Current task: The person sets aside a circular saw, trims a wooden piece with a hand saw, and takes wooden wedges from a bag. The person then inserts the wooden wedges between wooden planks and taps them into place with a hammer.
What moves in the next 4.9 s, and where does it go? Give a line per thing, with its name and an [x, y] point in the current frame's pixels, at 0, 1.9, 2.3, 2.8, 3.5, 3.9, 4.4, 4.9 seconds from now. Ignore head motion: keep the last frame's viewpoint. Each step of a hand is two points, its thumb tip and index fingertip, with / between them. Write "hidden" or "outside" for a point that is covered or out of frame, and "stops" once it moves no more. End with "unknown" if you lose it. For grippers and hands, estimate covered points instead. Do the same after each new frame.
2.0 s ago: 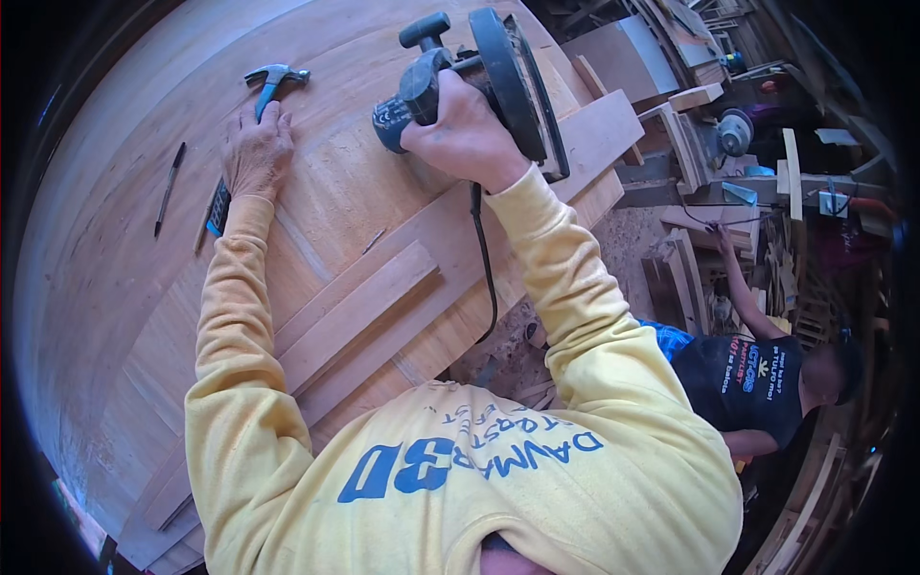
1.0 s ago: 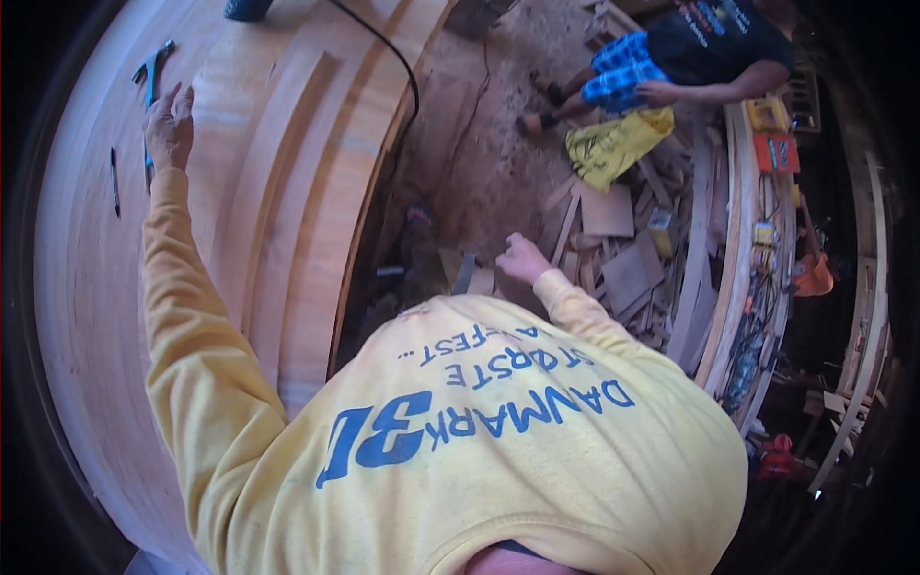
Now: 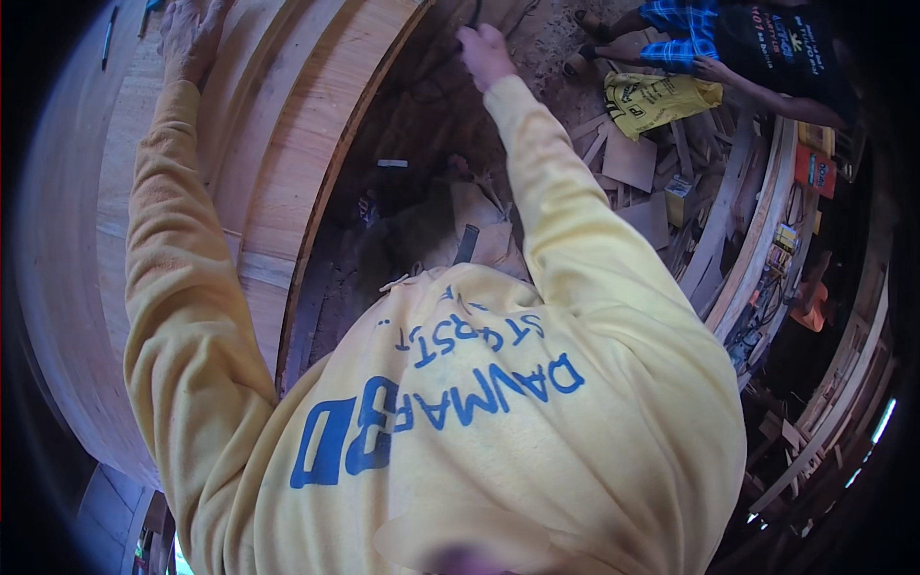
black power cord: [474, 17] hidden hidden hidden [114, 540] hidden hidden outside

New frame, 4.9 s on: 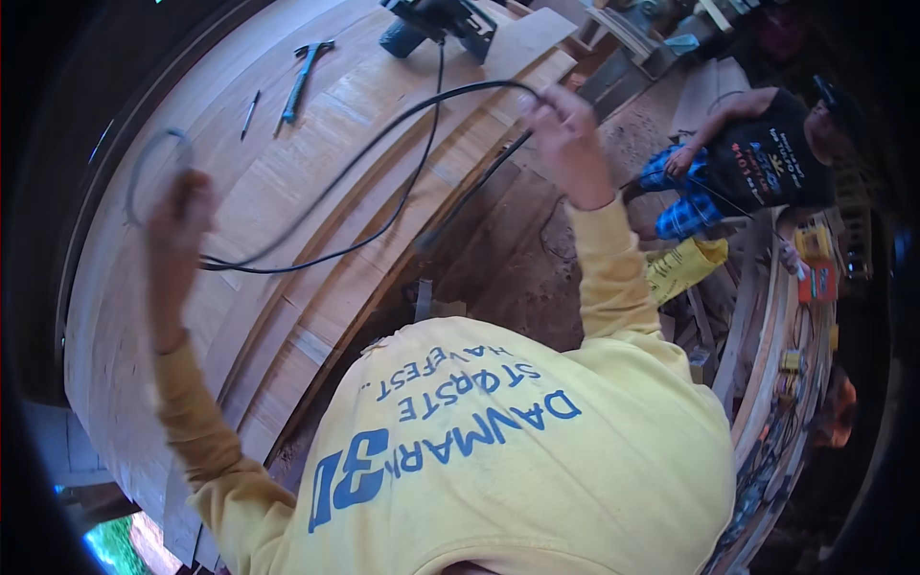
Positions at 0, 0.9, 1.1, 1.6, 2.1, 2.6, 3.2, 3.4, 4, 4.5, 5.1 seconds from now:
dark circular saw: [438, 26] [438, 26] [438, 26] [438, 26] [428, 9] [422, 14] outside [582, 25] [772, 257] [823, 278] [826, 282]
black power cord: [352, 161] [272, 187] [272, 157] [327, 178] [354, 83] [366, 87] [366, 96] [434, 135] [709, 272] [796, 284] [817, 239]
left hand: [195, 195]/[200, 186] [202, 230]/[200, 240] [209, 203]/[211, 213] [326, 94]/[320, 98] outside/[375, 7] [397, 14]/[398, 24] [384, 3]/outside [482, 26]/[492, 27] [760, 231]/[758, 225] [820, 252]/[817, 257] [830, 256]/[830, 258]
right hand: [513, 111]/[515, 116] [283, 72]/[288, 64] [307, 69]/[313, 63] [319, 107]/[317, 92] [436, 39]/[436, 54] [425, 42]/[416, 49] [455, 33]/[445, 38] [550, 96]/[537, 92] [737, 285]/[727, 275] [803, 299]/[794, 290] [813, 276]/[807, 270]

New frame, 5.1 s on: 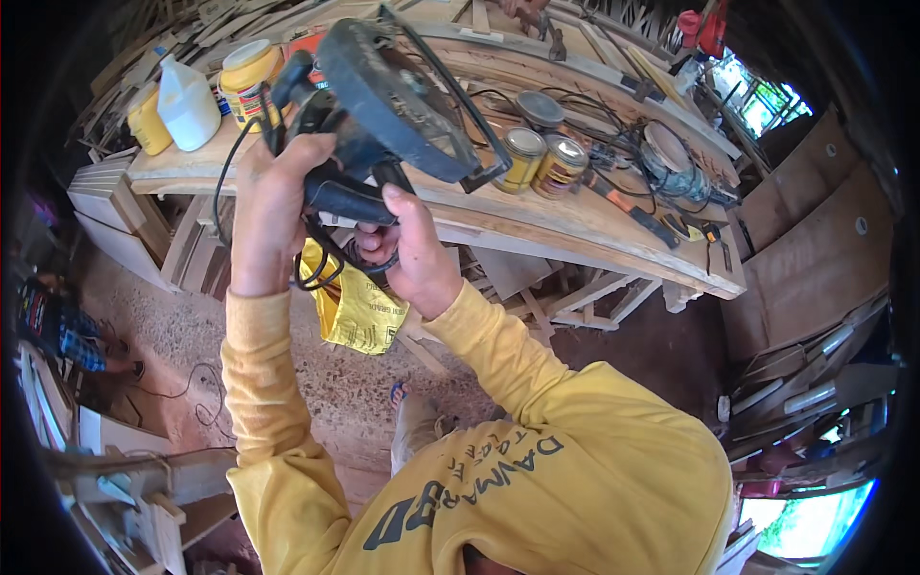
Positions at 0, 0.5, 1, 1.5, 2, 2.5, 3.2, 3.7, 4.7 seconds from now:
dark circular saw: [388, 115] [436, 94] [436, 83] [434, 80] [434, 80] [434, 80] [434, 80] hidden hidden
black power cord: [316, 262] [355, 142] [363, 121] [359, 124] [359, 124] [359, 124] [359, 124] hidden hidden
left hand: [329, 136]/[328, 123] [399, 75]/[396, 80] [405, 55]/[407, 63] [334, 71]/[321, 67] [557, 227]/[560, 219] [682, 248]/[683, 238] [674, 228]/[675, 217] [657, 207]/[659, 195] [735, 404]/[731, 403]
right hand: [393, 185]/[373, 199] [421, 125]/[408, 136] [419, 98]/[407, 112] [410, 237]/[412, 240] [507, 358]/[511, 363] [594, 430]/[588, 441] [585, 424]/[578, 433] [593, 430]/[584, 437] [639, 473]/[626, 476]

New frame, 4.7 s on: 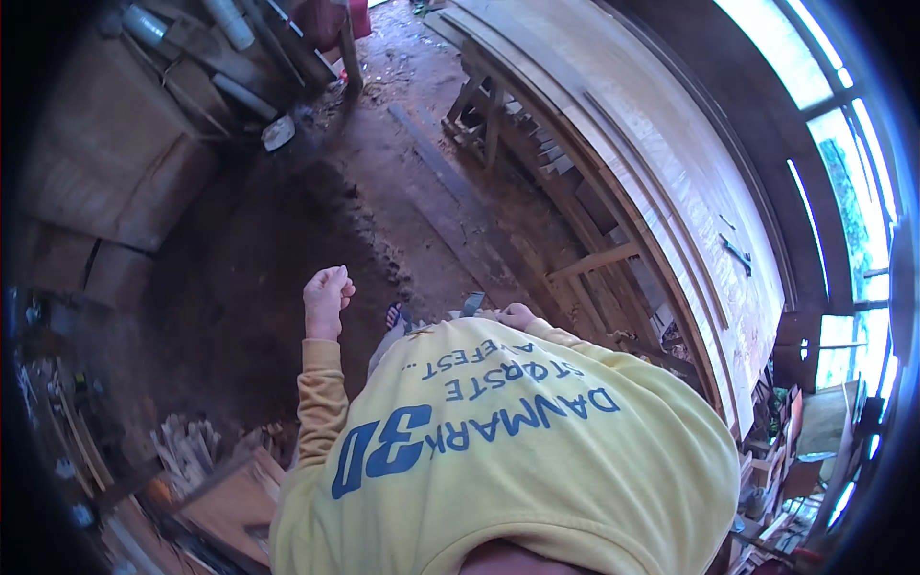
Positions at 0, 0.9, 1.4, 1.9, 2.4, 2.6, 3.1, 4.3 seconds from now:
thin wooden strip: hidden hidden [455, 24] [455, 24] [455, 24] [457, 24] [452, 24] [475, 60]
left hand: [344, 264]/[345, 271] [432, 35]/[434, 43] [440, 13]/[436, 19] [443, 21]/[440, 22] [437, 23]/[437, 24] [439, 27]/[439, 26] [436, 34]/[434, 32] [486, 55]/[479, 63]
right hand: [492, 312]/[502, 322] [508, 216]/[508, 224] [490, 200]/[487, 208] [463, 151]/[461, 159] [462, 164]/[458, 172] [461, 162]/[456, 170] [453, 122]/[451, 127] [457, 79]/[451, 91]

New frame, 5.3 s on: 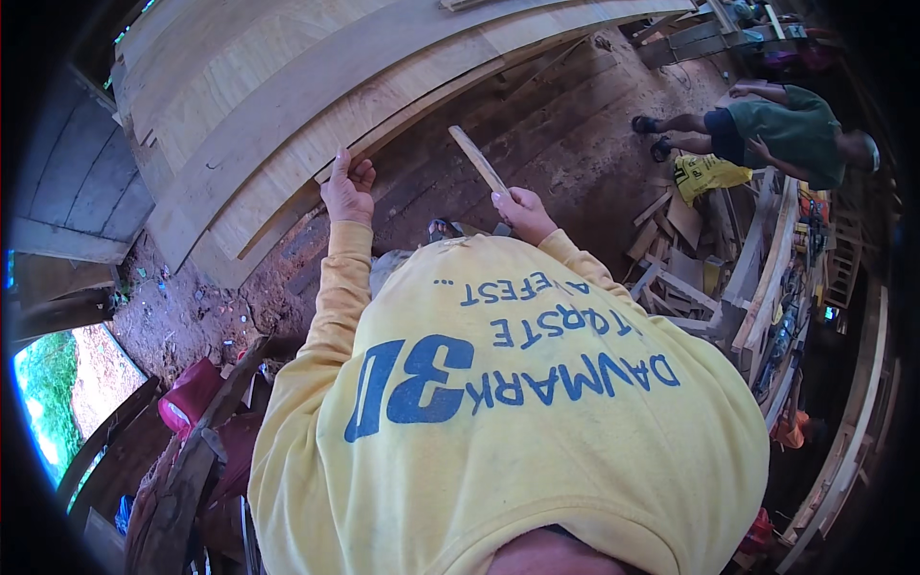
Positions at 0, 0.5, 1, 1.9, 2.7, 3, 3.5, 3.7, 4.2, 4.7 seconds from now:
thin wooden strip: [480, 164] [505, 131] [507, 56] [511, 54] [508, 63] [513, 66] [509, 74] [527, 74] [546, 48] outside
split wooden strip: [438, 95] [438, 95] [438, 95] [438, 95] [453, 102] [457, 101] [460, 105] [473, 102] [484, 84] [445, 42]
left hand: [339, 147]/[348, 150] [329, 154]/[337, 160] [323, 163]/[327, 165] [338, 166]/[336, 162] [386, 135]/[386, 129] [393, 126]/[397, 122] [391, 125]/[399, 121] [394, 121]/[397, 121] [399, 117]/[401, 116] [399, 115]/[398, 114]
right hand: [495, 192]/[500, 206] [515, 165]/[518, 178] [511, 81]/[516, 93] [490, 63]/[496, 68] [493, 80]/[493, 87] [502, 84]/[499, 89] [505, 96]/[511, 106] [518, 99]/[526, 106] [534, 74]/[542, 81] [496, 25]/[508, 36]

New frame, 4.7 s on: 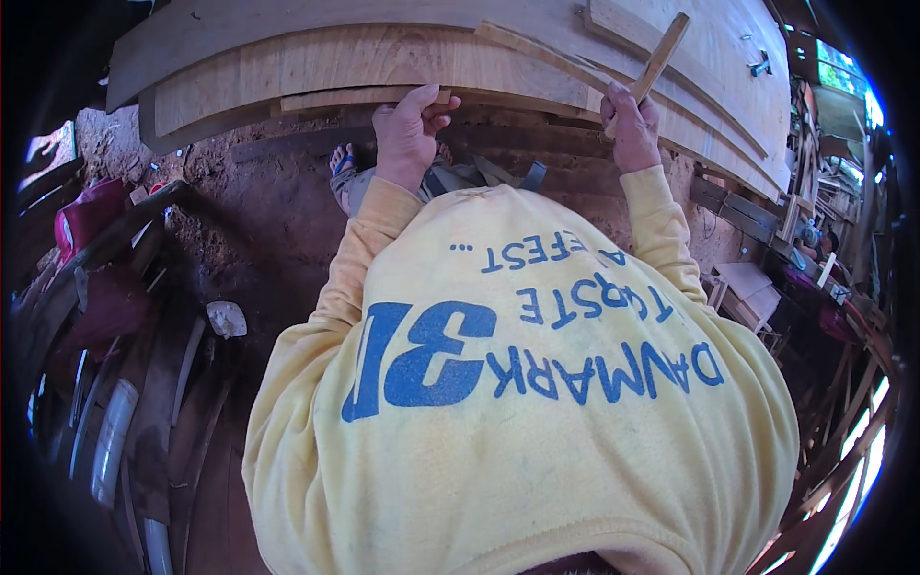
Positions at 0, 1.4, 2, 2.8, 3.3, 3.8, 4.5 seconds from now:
thin wooden strip: [654, 66] [607, 27] [608, 29] [604, 30] [597, 26] [590, 21] [592, 19]
split wooden strip: [546, 55] [509, 25] [508, 23] [505, 25] [500, 31] [496, 38] [494, 42]
thin wooden strip: [355, 96] [355, 96] [355, 96] [355, 96] [339, 92] [337, 96] [343, 87]
small wooden block: hidden [408, 123] [406, 124] [424, 109] stops
left hand: [430, 84]/[431, 81] [383, 76]/[390, 76] [388, 83]/[398, 85] [302, 93]/[316, 98] [280, 80]/[299, 90] [271, 89]/[292, 92] [278, 86]/[293, 85]
right hand: [613, 81]/[612, 100] [574, 42]/[574, 50] stops

